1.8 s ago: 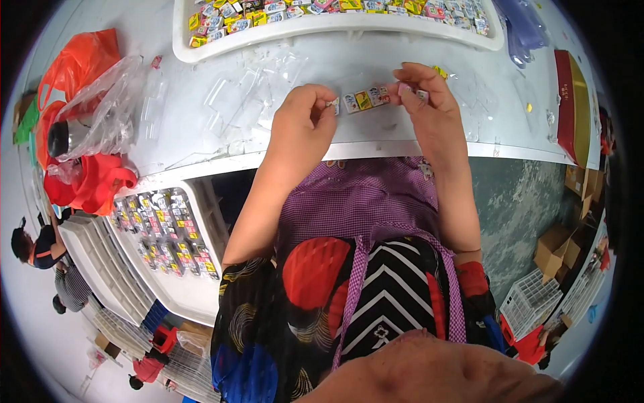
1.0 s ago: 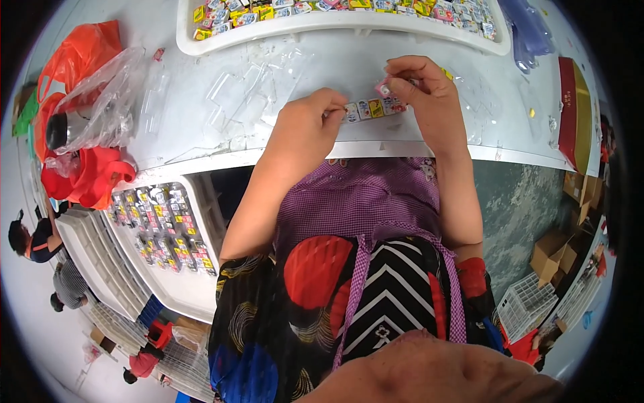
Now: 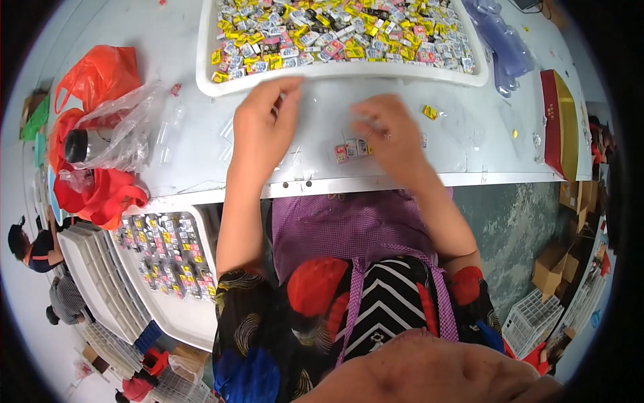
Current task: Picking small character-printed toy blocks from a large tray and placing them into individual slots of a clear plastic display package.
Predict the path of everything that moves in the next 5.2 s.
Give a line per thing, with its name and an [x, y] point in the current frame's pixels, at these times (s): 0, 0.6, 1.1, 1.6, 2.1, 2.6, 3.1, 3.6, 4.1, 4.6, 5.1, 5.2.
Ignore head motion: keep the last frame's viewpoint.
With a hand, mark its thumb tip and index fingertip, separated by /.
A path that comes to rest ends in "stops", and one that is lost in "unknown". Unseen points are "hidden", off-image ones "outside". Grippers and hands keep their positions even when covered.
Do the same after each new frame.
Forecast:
pink toy block: hidden hidden hidden hidden hidden hidden hidden hidden [398, 108] [387, 109] [383, 116] [379, 121]
left hand: [296, 96]/[298, 83] [308, 26]/[313, 18] [320, 152]/[325, 142] [324, 157]/[323, 152] [313, 72]/[314, 66] [329, 15]/[334, 11] [310, 8]/[304, 5] [313, 10]/[309, 11] [325, 77]/[327, 72] [341, 126]/[342, 122] [344, 136]/[355, 122] [343, 140]/[353, 125]
right hand: [359, 120]/[354, 107] [390, 15]/[383, 10] [386, 88]/[381, 74] [367, 126]/[366, 114] [355, 130]/[359, 124] [364, 126]/[368, 120] [380, 111]/[382, 106] [401, 107]/[398, 94] [405, 103]/[406, 84] [393, 106]/[398, 86] [384, 107]/[391, 85] [380, 109]/[385, 88]

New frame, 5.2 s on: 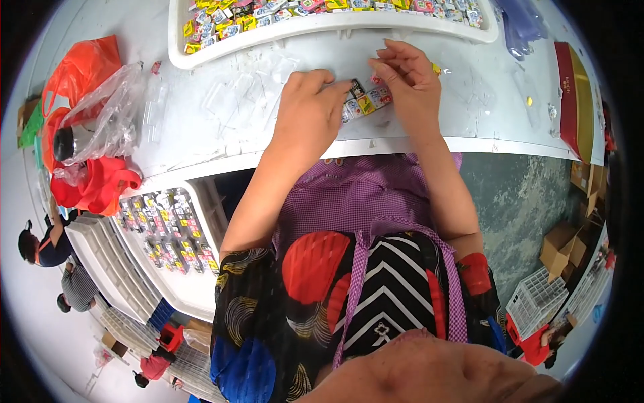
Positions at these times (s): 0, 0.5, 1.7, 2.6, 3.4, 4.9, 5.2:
clear plastic display package: [359, 105] [353, 107] [331, 112] [350, 112] [193, 132] [208, 115] [208, 115]
clear plastic display package: hidden hidden hidden hidden [297, 82] [359, 102] [350, 95]
pink toy block: hidden hidden hidden hidden hidden [321, 3] [356, 40]
left hand: [337, 100]/[347, 84] [343, 136]/[341, 98] [324, 127]/[325, 96] [336, 90]/[329, 87] [173, 136]/[172, 140] [313, 10]/[302, 6] [383, 90]/[376, 85]
right hand: [377, 66]/[382, 43] [371, 70]/[371, 48] [338, 123]/[331, 84] [351, 126]/[350, 74] [304, 113]/[295, 102] [420, 6]/[421, 2] [436, 15]/[434, 7]

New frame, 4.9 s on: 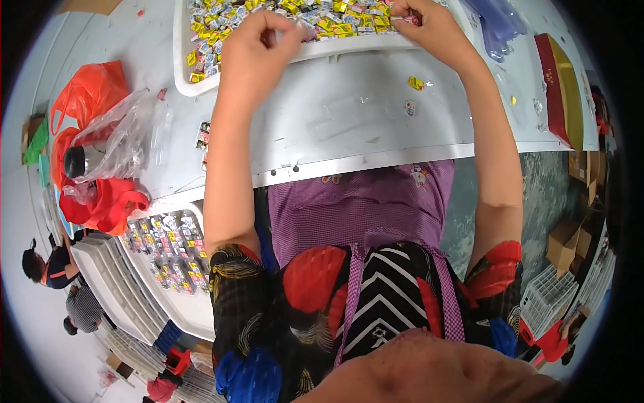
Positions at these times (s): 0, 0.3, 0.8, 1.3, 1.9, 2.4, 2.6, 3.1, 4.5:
clear plastic display package: [347, 121] [338, 115] [323, 106] [364, 117] [369, 117] [346, 121] [346, 124] [359, 118] [353, 128]
pink toy block: [305, 31] [342, 64] [387, 113] [389, 119] [391, 127] stops
left hand: [298, 38]/[288, 35] [369, 108]/[362, 104] [377, 105]/[374, 98] [354, 116]/[354, 110] [357, 126]/[366, 119] [315, 117]/[324, 105] [322, 123]/[329, 112] [337, 135]/[357, 117] [317, 21]/outside
right hand: [397, 23]/[398, 18] [412, 29]/[410, 22] [410, 106]/[408, 99] [376, 115]/[371, 109] [395, 106]/[387, 98] [357, 113]/[339, 108] [359, 115]/[342, 110] [375, 127]/[371, 111] [411, 88]/[407, 77]

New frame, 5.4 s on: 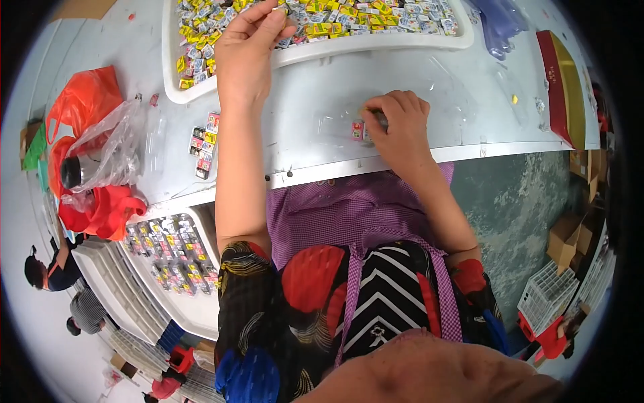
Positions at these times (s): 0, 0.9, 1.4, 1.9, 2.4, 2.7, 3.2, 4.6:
clear plastic display package: [347, 128] [347, 128] [364, 145] [365, 151] [358, 145] [362, 146] stops
yellow toy block: hidden hidden [374, 125] [374, 140] [370, 127] stops
yellow toy block: [281, 8] [303, 46] [356, 126] [365, 137] [358, 130] stops
left hand: [270, 12]/[269, 4] [300, 50]/[300, 31] [355, 133]/[357, 119] [356, 133]/[358, 125] [347, 127]/[352, 115] [349, 149]/[356, 137] [354, 155]/[361, 143] [350, 155]/[356, 149]
right hand: [365, 115]/[369, 111] [370, 126]/[377, 123] [382, 134]/[376, 121] [379, 136]/[376, 126] [377, 153]/[372, 136] [381, 151]/[379, 142] [379, 159]/[379, 149] [381, 143]/[375, 127]

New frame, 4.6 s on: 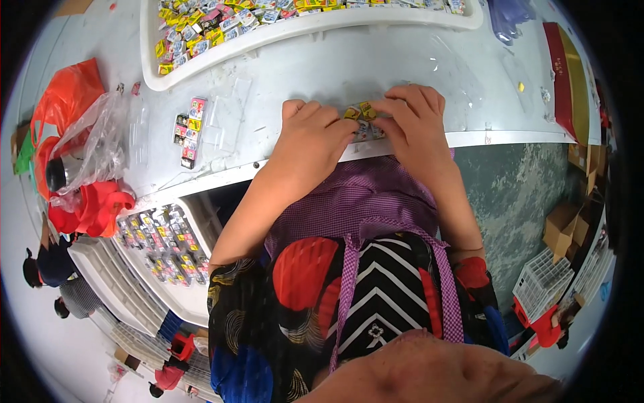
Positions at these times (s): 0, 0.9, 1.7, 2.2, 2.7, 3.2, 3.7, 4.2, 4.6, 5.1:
yellow toy block: [367, 110] [364, 108] [367, 103] [369, 109] [369, 105] [369, 101] stops
black toy block: hidden [336, 112] [341, 109] [347, 114] [343, 110] [347, 106] [351, 106] [346, 106] stops
left hand: [347, 138]/[353, 132] [328, 120]/[336, 106] [341, 123]/[341, 100] [342, 130]/[340, 105] [337, 124]/[337, 101] [341, 121]/[337, 99] [339, 114]/[342, 100] [341, 137]/[350, 126] [343, 137]/[348, 123] [352, 136]/[351, 128]
right hand: [380, 125]/[374, 108] [374, 135]/[366, 120] [374, 130]/[371, 113] [385, 114]/[371, 99] [372, 114]/[362, 102] [375, 113]/[365, 101] [378, 136]/[371, 117] [372, 128]/[376, 115] [371, 128]/[377, 113] [384, 126]/[380, 109]

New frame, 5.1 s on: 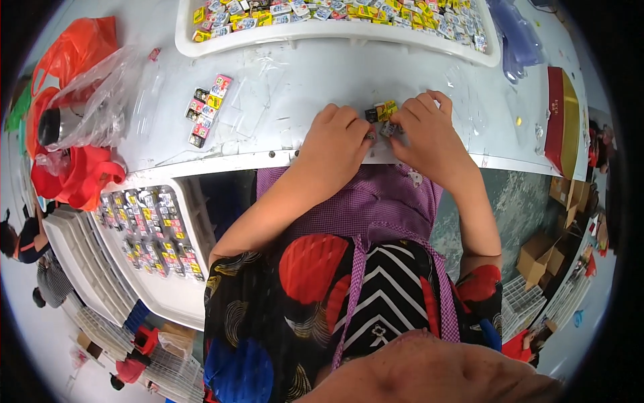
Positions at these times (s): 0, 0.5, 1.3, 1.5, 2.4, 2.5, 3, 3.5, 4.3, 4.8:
clear plastic display package: [380, 127] [380, 127] [364, 128] [360, 129] [381, 124] [381, 124] [381, 124] [370, 129] [356, 132] [373, 125]
left hand: [367, 143]/[368, 135] [359, 138]/[373, 115] [345, 125]/[355, 108] [285, 34]/[291, 20] [272, 8]/outside [290, 46]/[294, 34] [345, 136]/[344, 133] [350, 135]/[350, 134] [323, 127]/[335, 111] [344, 141]/[354, 110]
right hand: [396, 139]/[396, 122] [407, 145]/[394, 129] [362, 169]/[369, 110] [362, 169]/[369, 111] outside outside [396, 31]/[391, 22] [378, 130]/[376, 123] [360, 158]/[361, 121] [350, 162]/[355, 116]

